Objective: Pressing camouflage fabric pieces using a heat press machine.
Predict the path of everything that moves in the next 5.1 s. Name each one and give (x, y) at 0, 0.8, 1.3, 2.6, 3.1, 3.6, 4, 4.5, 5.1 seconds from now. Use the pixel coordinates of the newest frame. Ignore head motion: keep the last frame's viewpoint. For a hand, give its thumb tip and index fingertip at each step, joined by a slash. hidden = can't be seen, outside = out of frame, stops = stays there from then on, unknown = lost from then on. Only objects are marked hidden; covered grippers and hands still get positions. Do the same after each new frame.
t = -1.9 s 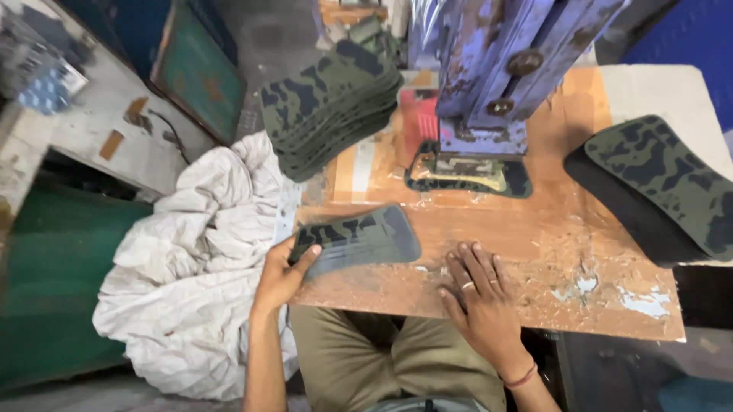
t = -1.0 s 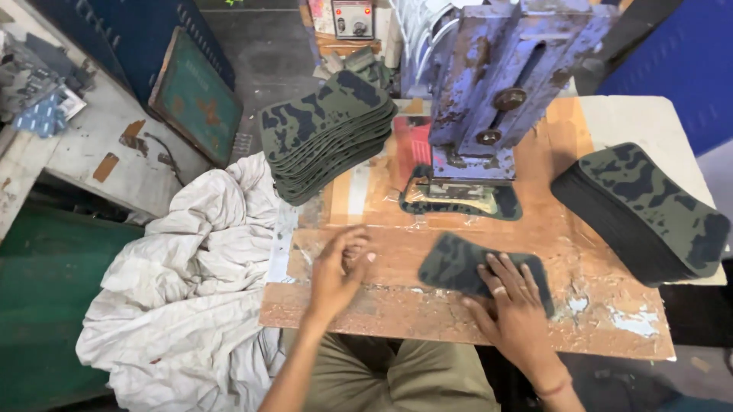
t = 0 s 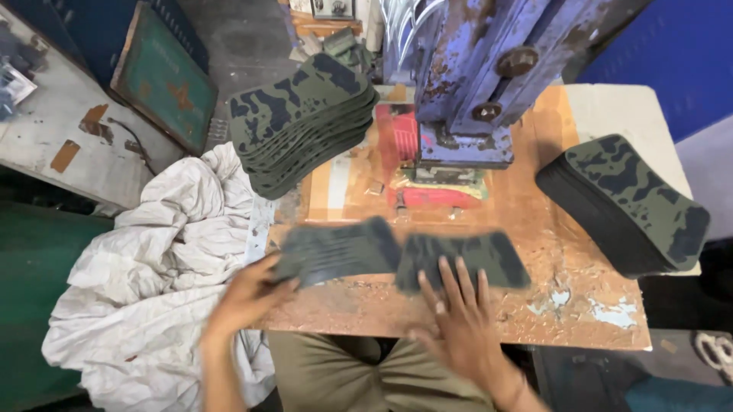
camouflage fabric piece: (338, 251) (334, 254) (276, 151) (290, 96) (290, 96) (290, 96) (290, 96) hidden hidden
camouflage fabric piece: (462, 261) (445, 190) (445, 190) (450, 182) (325, 258) (332, 252) (328, 251) (273, 103) (289, 95)
camouflage fabric piece: (638, 195) (638, 195) (659, 189) (462, 252) (447, 192) stops
camouflage fabric piece: hidden hidden hidden (633, 192) (633, 192) (633, 192) (633, 192) (593, 195) (458, 262)
left hand: (302, 278)/(300, 247) (296, 269)/(297, 268) (237, 186)/(222, 195) (402, 194)/(399, 179) (287, 277)/(290, 272) (294, 268)/(295, 264) (293, 268)/(293, 263) (253, 112)/(220, 79) (354, 221)/(335, 191)
right hand: (409, 329)/(423, 271) (416, 294)/(423, 249) (588, 229)/(644, 196) (414, 309)/(427, 262) (393, 241)/(407, 195) (409, 276)/(417, 233) (422, 307)/(432, 268) (575, 234)/(594, 199) (441, 276)/(453, 247)

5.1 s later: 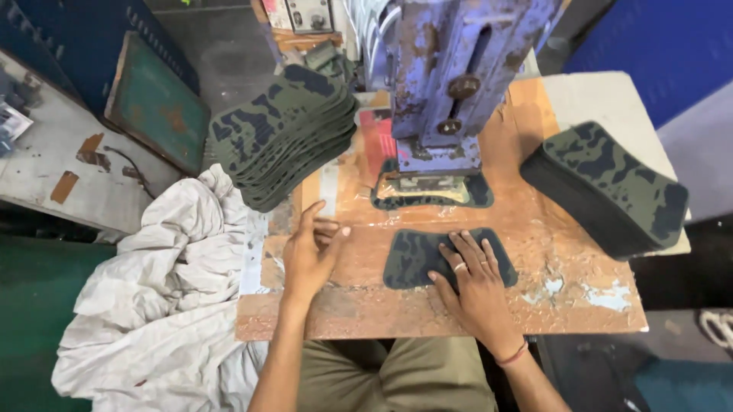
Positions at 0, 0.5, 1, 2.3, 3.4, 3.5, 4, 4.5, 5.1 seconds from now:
camouflage fabric piece: (432, 191) (434, 181) (321, 265) (267, 104) (273, 118) (273, 118) (273, 118) (273, 118) hidden
camouflage fabric piece: (449, 259) (447, 252) (431, 188) (425, 186) (439, 189) (437, 189) (326, 265) (327, 268) (251, 113)
camouflage fabric piece: (616, 180) (616, 180) (616, 180) (594, 172) (452, 260) (450, 257) (431, 189) stops
camouflage fabric piece: hidden hidden hidden hidden (608, 179) (608, 179) (608, 179) (608, 179) (627, 168)
left hand: (345, 228)/(325, 201) (388, 206)/(383, 190) (289, 280)/(291, 278) (231, 127)/(197, 99) (388, 203)/(386, 188) (385, 217)/(383, 199) (292, 282)/(291, 281) (294, 283)/(294, 277) (226, 147)/(218, 136)
right hand: (433, 274)/(443, 245) (408, 307)/(419, 261) (378, 242)/(391, 195) (569, 196)/(596, 166) (418, 292)/(429, 257) (403, 314)/(415, 270) (378, 241)/(387, 198) (409, 295)/(413, 252) (579, 202)/(631, 166)

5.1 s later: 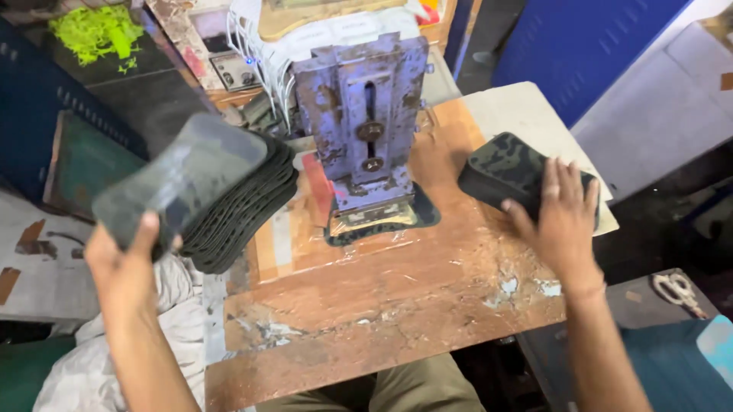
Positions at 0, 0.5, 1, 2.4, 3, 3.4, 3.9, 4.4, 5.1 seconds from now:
camouflage fabric piece: (180, 181) (201, 182) (201, 182) (201, 182) hidden hidden hidden hidden hidden
camouflage fabric piece: (381, 222) (381, 222) (381, 222) (273, 302) (197, 180) stops
camouflage fabric piece: (533, 172) (411, 284) (411, 285) (373, 220) (373, 220) (373, 220) (373, 220) (382, 215) (291, 320)
camouflage fabric piece: hidden (520, 187) (520, 187) (520, 187) (520, 187) (488, 232) (417, 282) (416, 283) (366, 224)
left hand: (157, 219)/(149, 209) (292, 295)/(280, 276) (328, 241)/(308, 219) (237, 321)/(242, 314) (242, 338)/(186, 307) unknown
right hand: (503, 208)/(536, 169) (395, 314)/(401, 273) (396, 305)/(398, 273) (370, 340)/(364, 298) (446, 268)/(449, 237) (489, 245)/(475, 219) (398, 310)/(406, 278) (397, 316)/(402, 286) (328, 286)/(330, 238)

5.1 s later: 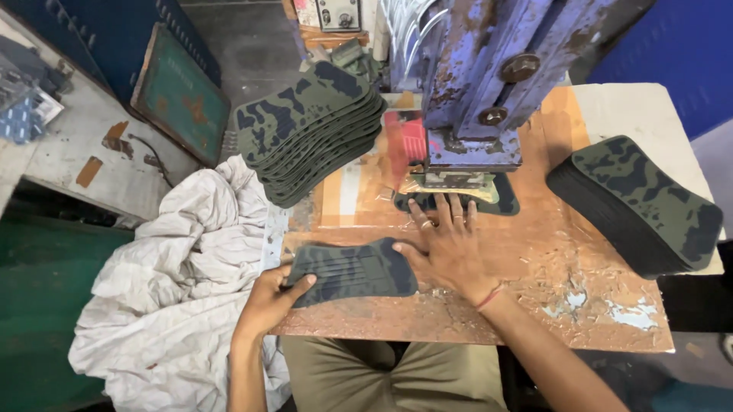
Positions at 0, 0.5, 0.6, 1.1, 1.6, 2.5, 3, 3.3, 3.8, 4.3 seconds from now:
camouflage fabric piece: (350, 270) (351, 272) (351, 271) (300, 96) (306, 109) (306, 109) (306, 109) (306, 109) (306, 109) hidden
camouflage fabric piece: (456, 197) (455, 199) (455, 199) (455, 199) (455, 199) (460, 201) (346, 262) (348, 263) (342, 255) (295, 101)
camouflage fabric piece: (648, 198) (648, 198) (648, 198) (648, 198) (493, 275) (482, 270) (453, 200) stops
camouflage fabric piece: hidden hidden hidden hidden (646, 201) (646, 201) (646, 201) (646, 201) (646, 201) (627, 214)
left hand: (314, 280)/(315, 276) (313, 283)/(315, 277) (313, 282)/(315, 277) (262, 112)/(252, 95) (362, 251)/(356, 228) (420, 222)/(416, 206) (311, 278)/(312, 277) (310, 277)/(310, 277) (305, 271)/(307, 268) (251, 126)/(196, 91)
right hand: (397, 248)/(411, 201) (433, 315)/(438, 273) (435, 319)/(441, 280) (544, 265)/(569, 224) (470, 303)/(485, 267) (422, 335)/(440, 284) (397, 249)/(413, 204) (408, 263)/(418, 221) (428, 321)/(436, 282) (607, 233)/(623, 206)

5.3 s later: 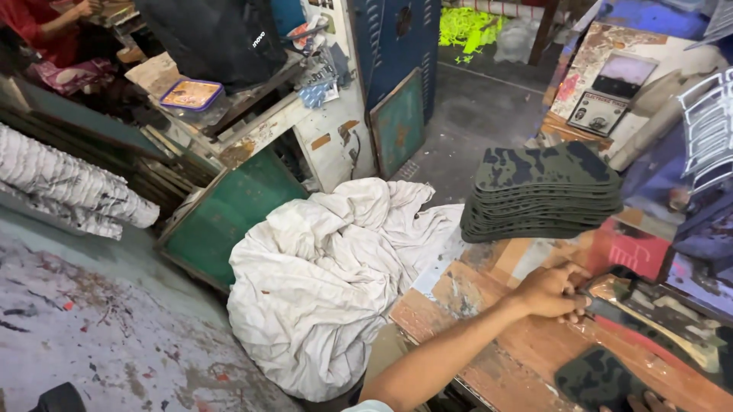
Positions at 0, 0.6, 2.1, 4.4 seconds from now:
camouflage fabric piece: (662, 324) (672, 346) (541, 209) (569, 191)
camouflage fabric piece: (619, 393) outside (654, 342) (654, 342)
left hand: (595, 304)/(590, 277) (556, 315)/(549, 293) (466, 200)/(470, 182) unknown
right hand: (676, 379)/(696, 365) outside/(592, 407) outside/(620, 406) outside

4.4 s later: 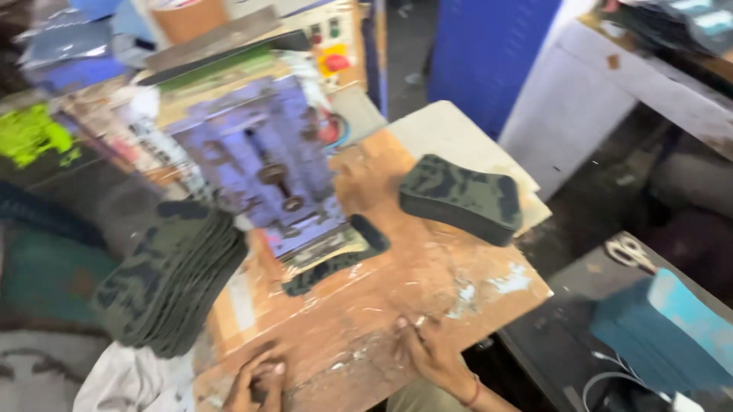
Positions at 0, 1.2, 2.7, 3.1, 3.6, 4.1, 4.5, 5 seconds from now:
camouflage fabric piece: (337, 259) (337, 259) (337, 259) (342, 249) (264, 378) (265, 372) (261, 380) (142, 271)
camouflage fabric piece: (463, 190) (463, 190) (403, 287) (365, 313) (338, 266) (329, 264) stops
camouflage fabric piece: hidden hidden (451, 197) (451, 197) (451, 197) (451, 197) (451, 197) (432, 236)
right hand: (399, 333)/(387, 310) (390, 328)/(384, 323) (433, 301)/(425, 286) (351, 374)/(343, 336) (321, 336)/(311, 288) (330, 355)/(318, 309) (365, 379)/(356, 338) (444, 249)/(430, 219)

